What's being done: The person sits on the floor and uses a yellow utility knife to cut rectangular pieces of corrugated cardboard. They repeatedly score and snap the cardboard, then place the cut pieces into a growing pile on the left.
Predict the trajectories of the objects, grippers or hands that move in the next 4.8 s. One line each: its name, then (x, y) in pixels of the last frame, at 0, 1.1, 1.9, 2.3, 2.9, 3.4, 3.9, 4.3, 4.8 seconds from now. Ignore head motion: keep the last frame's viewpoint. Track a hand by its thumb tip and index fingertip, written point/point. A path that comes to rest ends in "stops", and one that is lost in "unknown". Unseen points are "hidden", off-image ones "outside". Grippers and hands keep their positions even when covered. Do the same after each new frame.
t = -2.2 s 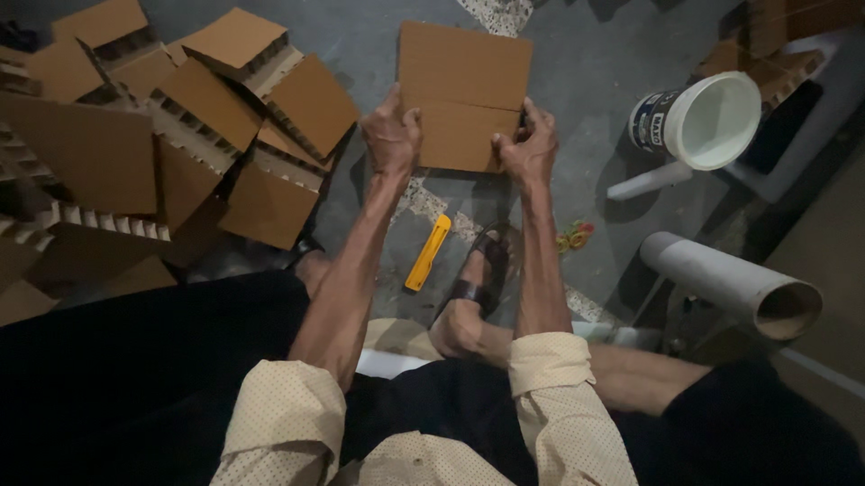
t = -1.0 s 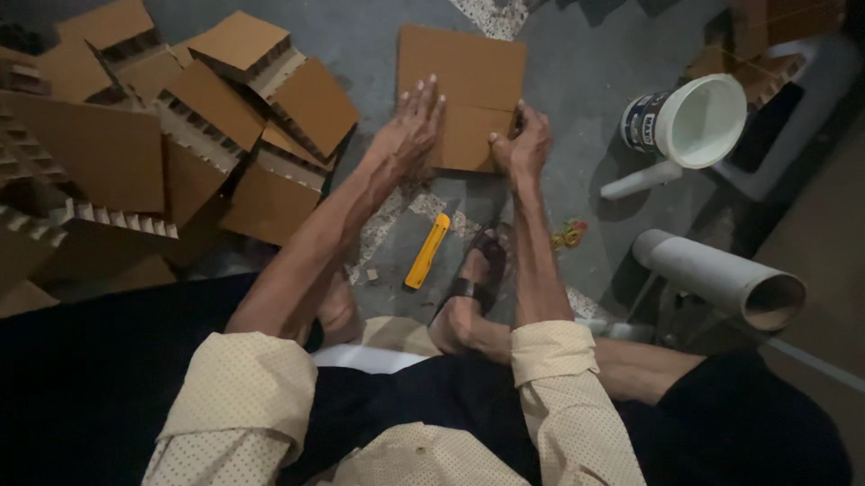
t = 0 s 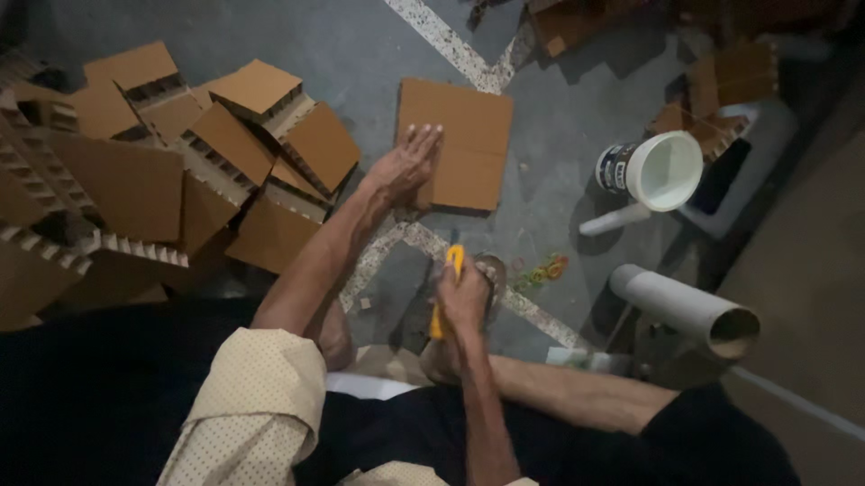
yellow utility knife: (446, 289) (468, 121) (455, 169) (451, 228) (446, 233) (443, 247) (482, 169) (482, 128) (479, 129)
left hand: (413, 190)/(426, 145) (420, 194)/(440, 138) (420, 182)/(434, 141) (417, 184)/(434, 142) (419, 195)/(440, 135) (416, 212)/(435, 143) (426, 213)/(446, 146) stops
right hand: (447, 262)/(458, 253) (468, 123)/(477, 101) (455, 174)/(460, 151) (448, 229)/(455, 203) (445, 230)/(449, 210) (438, 248)/(450, 223) (477, 170)/(495, 146) (479, 125)/(491, 100) (475, 129)/(488, 105)

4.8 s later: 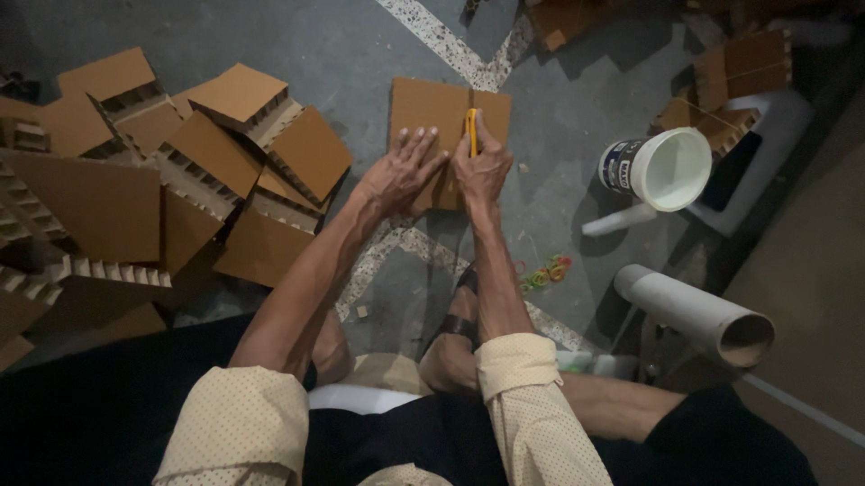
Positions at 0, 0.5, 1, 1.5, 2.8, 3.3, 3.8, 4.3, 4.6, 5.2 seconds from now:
yellow utility knife: (472, 135) (471, 132) (471, 127) (467, 137) (454, 216) (453, 240) (453, 252) (474, 172) (468, 137) (468, 127)
left hand: (418, 221)/(443, 149) (419, 218)/(440, 150) (416, 197)/(441, 149) (413, 185)/(429, 144) (409, 180)/(425, 143) (410, 182)/(425, 143) (410, 185)/(426, 143) (413, 186)/(429, 145) stops
right hand: (468, 135)/(481, 109) (468, 134)/(480, 107) (468, 130)/(476, 104) (465, 140)/(472, 115) (455, 212)/(459, 189) (452, 244)/(458, 214) (451, 253)/(455, 227) (471, 166)/(485, 143) (467, 133)/(477, 109) (469, 127)/(474, 111)

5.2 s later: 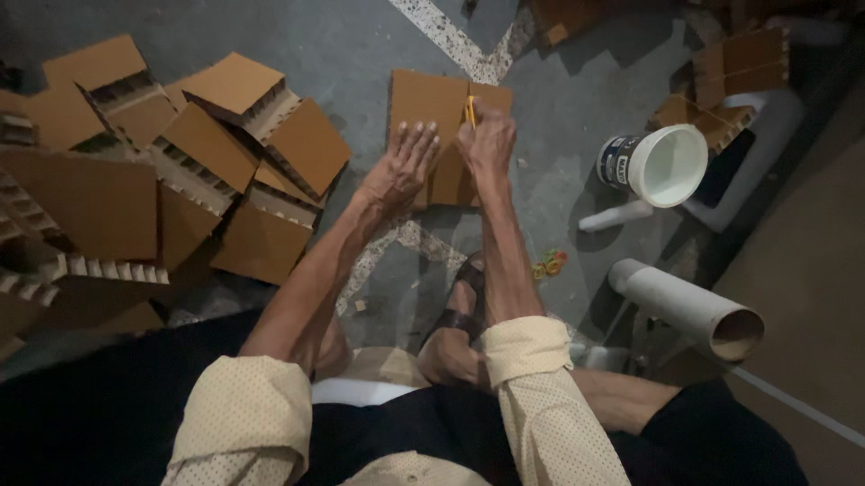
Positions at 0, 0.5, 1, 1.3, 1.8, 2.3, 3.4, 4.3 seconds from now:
yellow utility knife: (472, 119) (461, 234) (444, 282) (445, 273) stops
rectangular honeycomb cardboard piece: (445, 174) (445, 174) (445, 174) (457, 167) (456, 203) (456, 231) (388, 249) (322, 175)
rectangular honeycomb cardboard piece: (450, 108) (450, 108) (450, 108) (450, 108) (450, 108) (450, 108) (463, 89) (430, 179)
left hand: (417, 174)/(434, 137) (416, 175)/(430, 139) (415, 173)/(432, 137) (443, 205)/(441, 138) (486, 173)/(469, 158) (479, 196)/(473, 186) (395, 233)/(390, 195) (432, 171)/(421, 147)
right hand: (471, 119)/(476, 103) (455, 233)/(459, 212) (445, 244)/(463, 239) (499, 186)/(505, 189) (502, 195)/(485, 194) (485, 188)/(487, 167) (502, 135)/(503, 61) (492, 182)/(451, 117)

